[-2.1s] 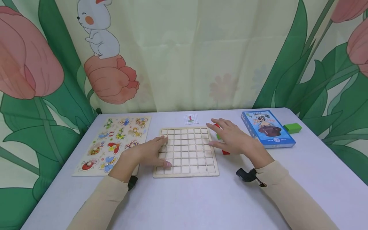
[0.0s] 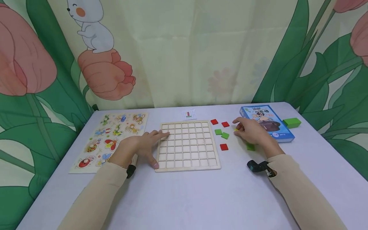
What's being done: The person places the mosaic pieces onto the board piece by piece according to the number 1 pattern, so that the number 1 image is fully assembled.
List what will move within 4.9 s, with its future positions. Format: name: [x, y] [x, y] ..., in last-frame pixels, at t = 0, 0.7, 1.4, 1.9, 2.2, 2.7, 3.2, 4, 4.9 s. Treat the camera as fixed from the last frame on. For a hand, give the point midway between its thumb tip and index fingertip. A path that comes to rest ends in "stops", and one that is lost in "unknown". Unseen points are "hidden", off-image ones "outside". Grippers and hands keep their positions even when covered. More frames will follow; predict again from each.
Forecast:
yellow square mosaic tile: [237, 128] [231, 126] [214, 125] [202, 123] [198, 124] [188, 127] [182, 130] [177, 131] [178, 131]
right hand: [236, 128] [231, 127] [215, 124] [203, 123] [199, 124] [190, 125] [184, 128] [179, 129] [180, 131]

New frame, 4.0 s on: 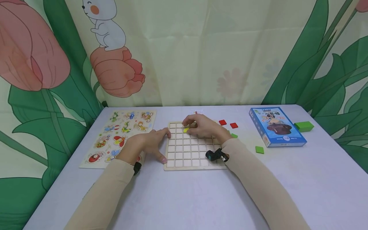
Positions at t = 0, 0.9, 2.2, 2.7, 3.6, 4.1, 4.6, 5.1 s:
red square mosaic tile: [232, 148] [232, 148] [232, 148] [232, 148] [232, 148] [232, 149] [232, 141] [231, 137]
right hand: [187, 128] [188, 131] [214, 131] [228, 130] [231, 143] [231, 149] [233, 143] [233, 139]

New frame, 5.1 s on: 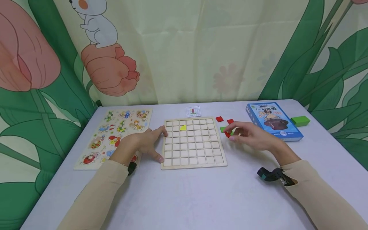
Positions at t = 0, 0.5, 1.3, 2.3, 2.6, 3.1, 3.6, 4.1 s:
red square mosaic tile: [228, 134] [216, 129] [197, 122] [189, 122] [190, 124] [189, 127] stops
right hand: [230, 137] [218, 132] [198, 125] [190, 123] [190, 124] [191, 126] [191, 126] [197, 123]

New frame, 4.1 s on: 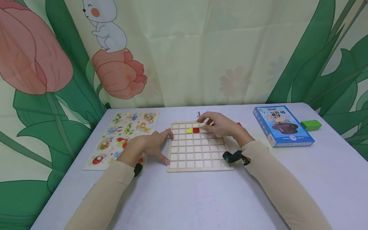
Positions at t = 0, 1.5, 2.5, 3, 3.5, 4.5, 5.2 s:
red square mosaic tile: [239, 124] [239, 124] [238, 127] [238, 128] [239, 127] [230, 124] [213, 120]
right hand: [203, 125] [237, 119] [241, 127] [241, 128] [241, 126] [231, 124] [216, 121]

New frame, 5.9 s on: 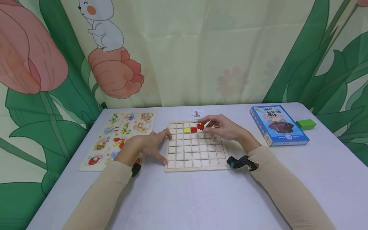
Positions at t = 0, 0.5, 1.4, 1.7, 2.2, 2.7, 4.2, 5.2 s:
red square mosaic tile: [201, 127] [195, 131] [194, 135] stops
right hand: [203, 127] [198, 132] [196, 134] [196, 134] [195, 133] [196, 133] [218, 124] [225, 119]

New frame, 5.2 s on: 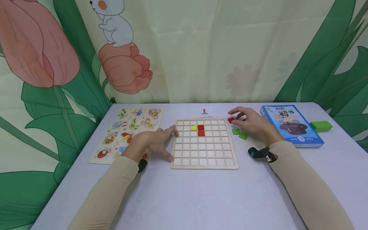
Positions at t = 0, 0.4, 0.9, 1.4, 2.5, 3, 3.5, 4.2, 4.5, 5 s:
red square mosaic tile: [231, 120] [232, 122] [233, 123] [230, 122] [216, 126] [210, 127] [204, 132] [202, 137] stops
right hand: [233, 118] [233, 122] [235, 121] [232, 121] [218, 126] [212, 128] [205, 132] [201, 138] stops

